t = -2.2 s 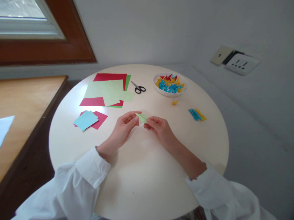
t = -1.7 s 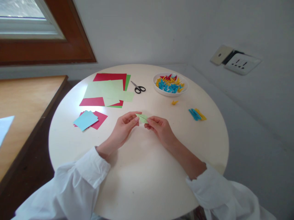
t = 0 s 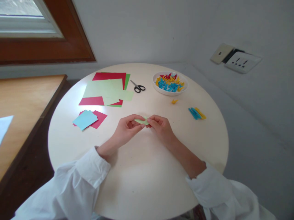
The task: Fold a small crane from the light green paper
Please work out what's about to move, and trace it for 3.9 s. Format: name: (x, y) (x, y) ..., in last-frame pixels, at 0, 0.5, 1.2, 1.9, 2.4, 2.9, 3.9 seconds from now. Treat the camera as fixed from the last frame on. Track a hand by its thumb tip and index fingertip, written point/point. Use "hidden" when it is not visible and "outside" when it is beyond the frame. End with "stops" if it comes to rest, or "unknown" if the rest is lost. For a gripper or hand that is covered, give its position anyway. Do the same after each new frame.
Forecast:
left hand: (146, 125)/(145, 121) (145, 121)/(144, 119) (146, 121)/(144, 120) (144, 121)/(142, 121) (142, 121)/(142, 121) (142, 119)/(141, 121) (143, 119)/(139, 119)
right hand: (147, 120)/(147, 125) (149, 116)/(151, 115) (146, 121)/(149, 117) (145, 121)/(146, 121) stops

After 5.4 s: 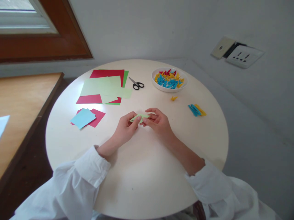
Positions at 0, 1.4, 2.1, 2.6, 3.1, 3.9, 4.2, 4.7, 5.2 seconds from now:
folded light green paper: (142, 117) (143, 120) (142, 122) (141, 117) (140, 115) (145, 127) (145, 121) (140, 119) (142, 116)
left hand: (143, 117)/(138, 125) (145, 120)/(143, 127) (145, 124)/(142, 128) (143, 119)/(144, 123) (143, 117)/(141, 126) (145, 126)/(144, 108) (146, 123)/(143, 107) (140, 119)/(140, 119) (144, 119)/(143, 117)
right hand: (142, 119)/(146, 113) (144, 117)/(149, 127) (142, 117)/(146, 128) (145, 117)/(147, 124) (137, 120)/(142, 129) (140, 120)/(146, 126) (146, 114)/(149, 122) (141, 123)/(142, 116) (144, 117)/(144, 117)

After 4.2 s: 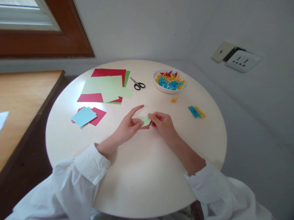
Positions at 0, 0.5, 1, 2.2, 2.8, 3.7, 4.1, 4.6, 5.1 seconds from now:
folded light green paper: (146, 121) (142, 119) (144, 115) stops
left hand: (147, 122)/(145, 106) (141, 119)/(141, 119) (145, 118)/(144, 116) (137, 111)/(138, 112) (142, 117)/(139, 114) (138, 113)/(135, 110) (137, 111)/(137, 108) (146, 119)/(144, 116) (143, 119)/(143, 118)
right hand: (147, 114)/(150, 122) (142, 122)/(143, 116) (145, 117)/(145, 117) (148, 114)/(149, 115) (147, 115)/(148, 116) (146, 115)/(148, 116) (147, 116)/(148, 117) (146, 118)/(146, 118) (147, 117)/(146, 119)

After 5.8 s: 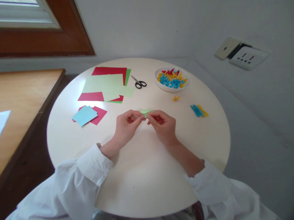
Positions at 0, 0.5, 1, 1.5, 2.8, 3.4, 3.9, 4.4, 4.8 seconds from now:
folded light green paper: (145, 113) (145, 114) (144, 114) (143, 115) (149, 120) (145, 116) (145, 113) stops
left hand: (144, 117)/(143, 117) (145, 118)/(142, 119) (147, 116)/(138, 115) (146, 116)/(145, 118) (149, 119)/(145, 128) (146, 116)/(144, 121) (145, 116)/(143, 113) stops
right hand: (147, 116)/(147, 118) (147, 117)/(147, 118) (147, 117)/(147, 118) (146, 118)/(146, 119) (148, 114)/(152, 127) (145, 115)/(147, 117) (146, 117)/(147, 113) (149, 117)/(147, 115) (147, 118)/(146, 116)

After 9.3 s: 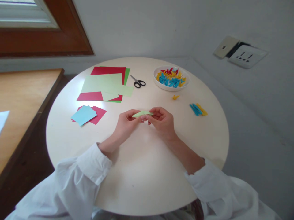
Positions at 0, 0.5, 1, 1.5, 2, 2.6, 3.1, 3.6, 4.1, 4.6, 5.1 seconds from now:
folded light green paper: (143, 113) (141, 114) (139, 113) (140, 116) (147, 124) (145, 121) (143, 114) stops
left hand: (147, 116)/(145, 115) (144, 116)/(142, 120) (143, 115)/(141, 121) (144, 114)/(138, 120) (150, 125)/(146, 128) (148, 121)/(144, 120) (143, 114)/(142, 113) (144, 115)/(144, 113) (145, 115)/(144, 115) (146, 116)/(145, 116) (145, 116)/(142, 110)
right hand: (144, 115)/(151, 113) (142, 118)/(146, 109) (144, 116)/(145, 119) (144, 116)/(146, 119) (149, 113)/(152, 120) (149, 112)/(152, 120) (146, 117)/(148, 116) (145, 116)/(146, 116) (145, 114)/(146, 113) (144, 115)/(146, 115) (146, 114)/(147, 116)

